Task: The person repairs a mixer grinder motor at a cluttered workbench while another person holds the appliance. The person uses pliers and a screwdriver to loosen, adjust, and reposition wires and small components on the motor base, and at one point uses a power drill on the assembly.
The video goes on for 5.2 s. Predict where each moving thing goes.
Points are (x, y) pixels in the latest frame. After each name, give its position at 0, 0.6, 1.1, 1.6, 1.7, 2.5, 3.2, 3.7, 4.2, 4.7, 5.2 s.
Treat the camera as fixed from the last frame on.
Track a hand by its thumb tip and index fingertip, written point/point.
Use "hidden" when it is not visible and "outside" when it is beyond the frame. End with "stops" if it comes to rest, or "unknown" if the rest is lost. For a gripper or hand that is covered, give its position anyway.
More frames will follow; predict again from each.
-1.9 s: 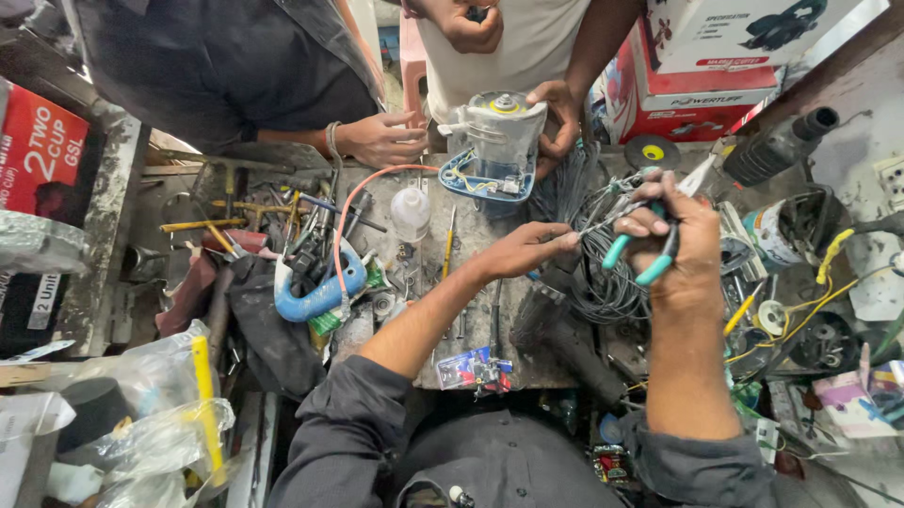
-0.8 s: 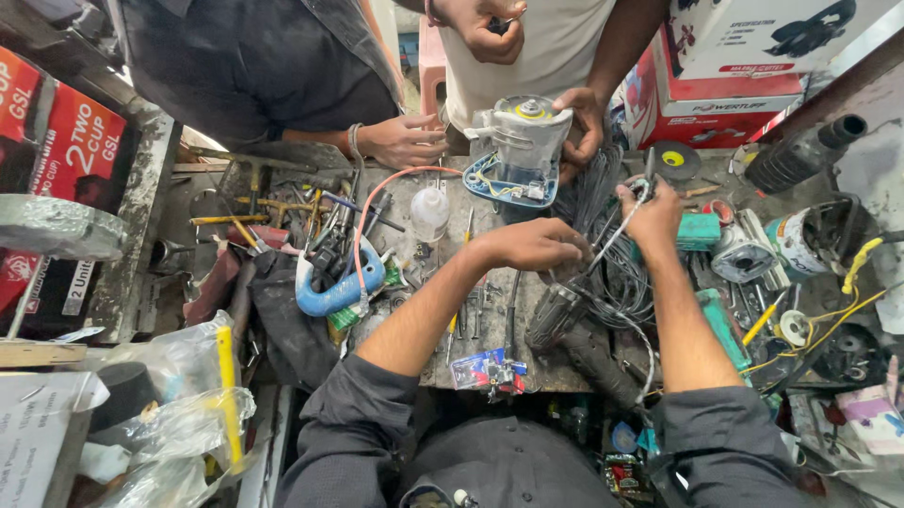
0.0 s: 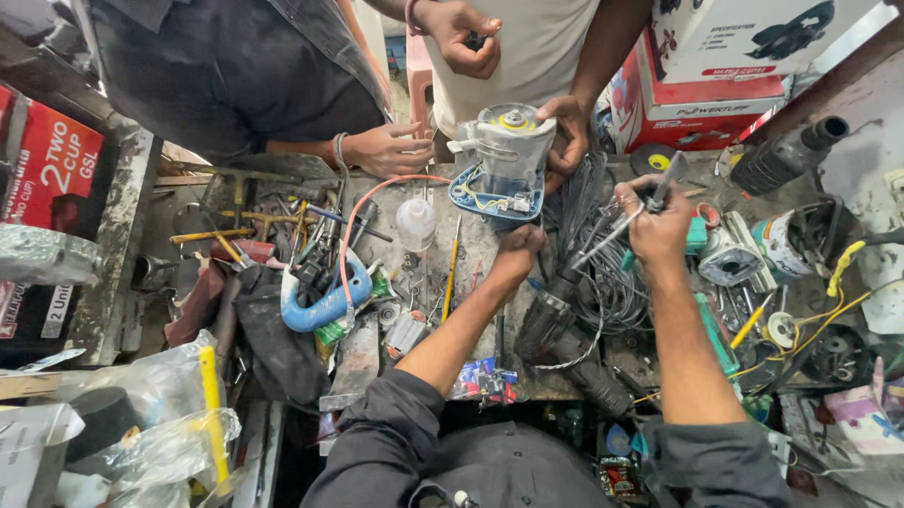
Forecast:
teal-handled pliers: (657, 202) (617, 199) (673, 190) (567, 257) (555, 292) (659, 313) (598, 349) (792, 405) (806, 394) (797, 384) (710, 294)
twisted wire with green tape: (605, 243) (590, 224) (660, 217) (540, 201) (530, 209) (600, 250) (515, 249) (636, 361) (724, 324) (728, 324) (590, 245)
left hand: (549, 222)/(554, 234) (564, 190)/(570, 209) (555, 166)/(573, 181) (559, 137)/(581, 126) (554, 133)/(575, 123) (564, 222)/(568, 171) (435, 275)/(447, 277) (511, 376)/(529, 380) (592, 351)/(617, 357) (607, 453)/(652, 445) (491, 291)/(500, 286)
right hand: (619, 182)/(628, 186) (582, 200)/(598, 196) (629, 188)/(648, 185) (542, 256)/(536, 246) (521, 291)/(517, 289) (645, 297)/(622, 301) (583, 325)/(575, 329) (801, 343)/(787, 334) (824, 370)/(815, 362) (820, 357)/(815, 354) (692, 255)/(697, 253)

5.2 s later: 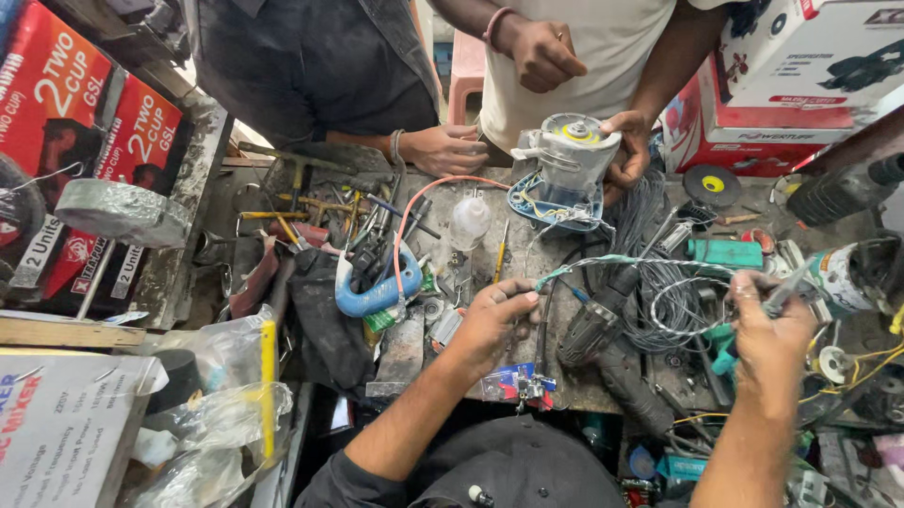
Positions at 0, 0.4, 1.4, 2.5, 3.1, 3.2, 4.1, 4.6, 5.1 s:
teal-handled pliers: (756, 322) (735, 306) (574, 380) (555, 386) (550, 325) (554, 323) (566, 304) stops
twisted wire with green tape: (636, 261) (613, 270) (608, 274) (591, 267) (625, 277) (628, 282) (630, 295) stops
left hand: (533, 297)/(542, 294) (508, 304)/(507, 306) (520, 274)/(527, 279) (503, 245)/(507, 251) (536, 260)/(542, 265) (540, 269)/(543, 275) (554, 282)/(554, 279) (560, 280)/(554, 278) (562, 284)/(556, 280)
right hand: (740, 281)/(745, 279) (712, 274)/(717, 272) (573, 343)/(564, 350) (548, 411)/(533, 386) (550, 348)/(556, 310) (550, 347)/(551, 310) (566, 338)/(561, 301) (569, 334)/(560, 300) (568, 335)/(564, 292)

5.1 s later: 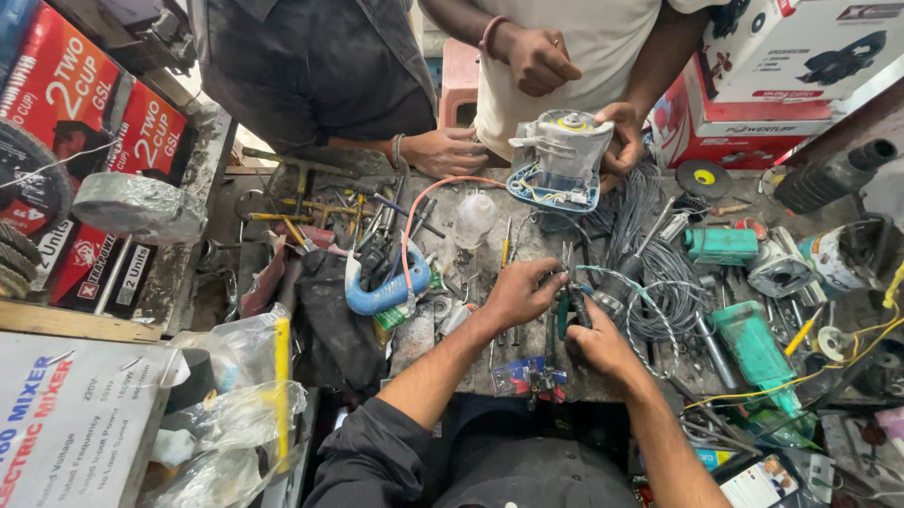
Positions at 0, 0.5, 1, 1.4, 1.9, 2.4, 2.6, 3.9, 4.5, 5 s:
teal-handled pliers: (571, 296) (570, 298) (567, 288) (567, 288) (571, 297) (575, 302) (577, 303) (558, 325) stops
twisted wire with green tape: (633, 285) (632, 284) (630, 278) (633, 282) (635, 278) (637, 280) (638, 276) (619, 314) (708, 135) (345, 83)
left hand: (565, 279)/(558, 277) (565, 283)/(556, 279) (558, 270)/(555, 268) (558, 273)/(552, 273) (564, 279)/(557, 275) (560, 286)/(557, 279) (567, 287)/(559, 278) (533, 240)/(530, 250) (538, 244)/(543, 251) (568, 251)/(574, 245)
right hand: (572, 332)/(565, 291) (569, 333)/(562, 292) (562, 322)/(558, 289) (556, 310)/(551, 294) (551, 314)/(552, 314) (571, 335)/(563, 305) (569, 330)/(565, 314) (611, 343)/(654, 325) (758, 178)/(757, 181) (442, 104)/(436, 103)

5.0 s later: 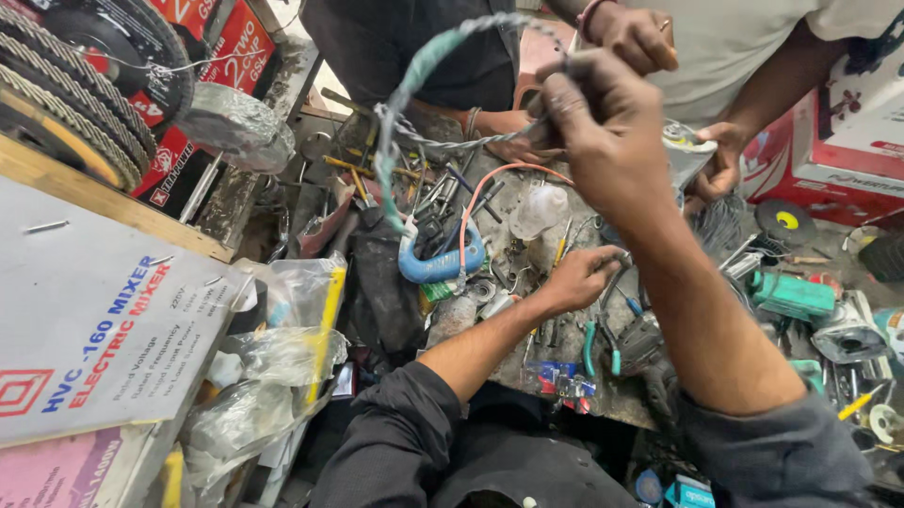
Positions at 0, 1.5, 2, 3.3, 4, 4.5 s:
twisted wire with green tape: (445, 42) (493, 276) stops
thin white wire strand: hidden (682, 255) (608, 232) (673, 301) (638, 291) (574, 217)
left hand: (617, 265)/(624, 260) (604, 263)/(606, 267) (586, 244)/(591, 252) (608, 301)/(621, 288) (606, 280)/(611, 244) (562, 231)/(569, 225)
right hand: (552, 85)/(545, 82) (747, 329)/(754, 335) (602, 332)/(603, 321) (716, 313)/(708, 312) (662, 305)/(660, 293) (595, 221)/(600, 187)

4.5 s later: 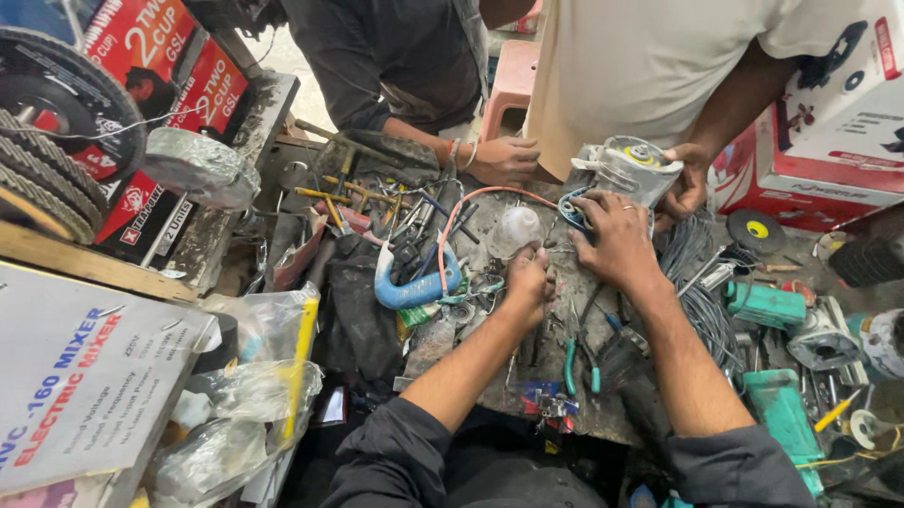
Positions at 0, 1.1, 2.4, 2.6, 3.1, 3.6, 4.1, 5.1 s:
thin white wire strand: (554, 233) (564, 238) (627, 192) (669, 192) (679, 240) (667, 277) (609, 249) (606, 251)
left hand: (544, 247)/(550, 241) (558, 233)/(567, 228) (565, 254)/(558, 223) (571, 257)/(561, 224) (566, 263)/(556, 217) (589, 254)/(599, 245) (590, 259)/(600, 251) (589, 254)/(597, 255)
right hand: (572, 237)/(575, 204) (570, 248)/(582, 202) (702, 177)/(707, 178) (769, 183)/(769, 192) (780, 273)/(789, 282) (713, 339)/(724, 340) (626, 238)/(622, 244) (629, 259)/(622, 251)

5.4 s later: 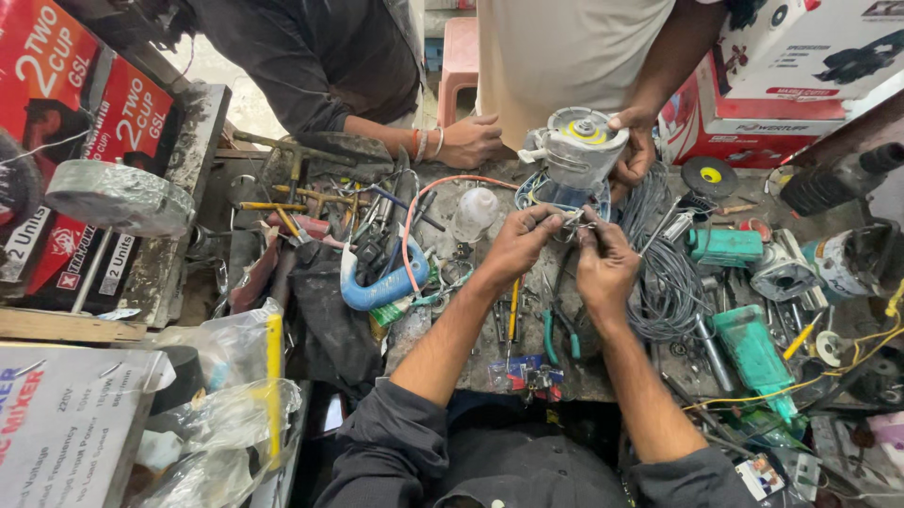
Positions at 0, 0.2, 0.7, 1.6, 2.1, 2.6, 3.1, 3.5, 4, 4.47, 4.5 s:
thin white wire strand: (573, 217) (579, 223) (590, 216) (601, 231) (576, 225) hidden hidden hidden hidden hidden hidden
left hand: (561, 220)/(569, 225) (566, 224)/(573, 225) (582, 252)/(583, 212) (571, 233)/(573, 227) (563, 223)/(559, 210) (563, 201)/(548, 196) (558, 189)/(539, 191) (559, 195)/(539, 193) (559, 189)/(538, 189) stops
right hand: (582, 228)/(587, 209) (575, 232)/(585, 212) (595, 213)/(594, 222) (630, 222)/(628, 236) (612, 251)/(625, 221) (554, 247)/(560, 250) (550, 258)/(554, 269) (558, 249)/(539, 263) (548, 254)/(539, 271) (550, 261)/(537, 274) (551, 263)/(537, 274)

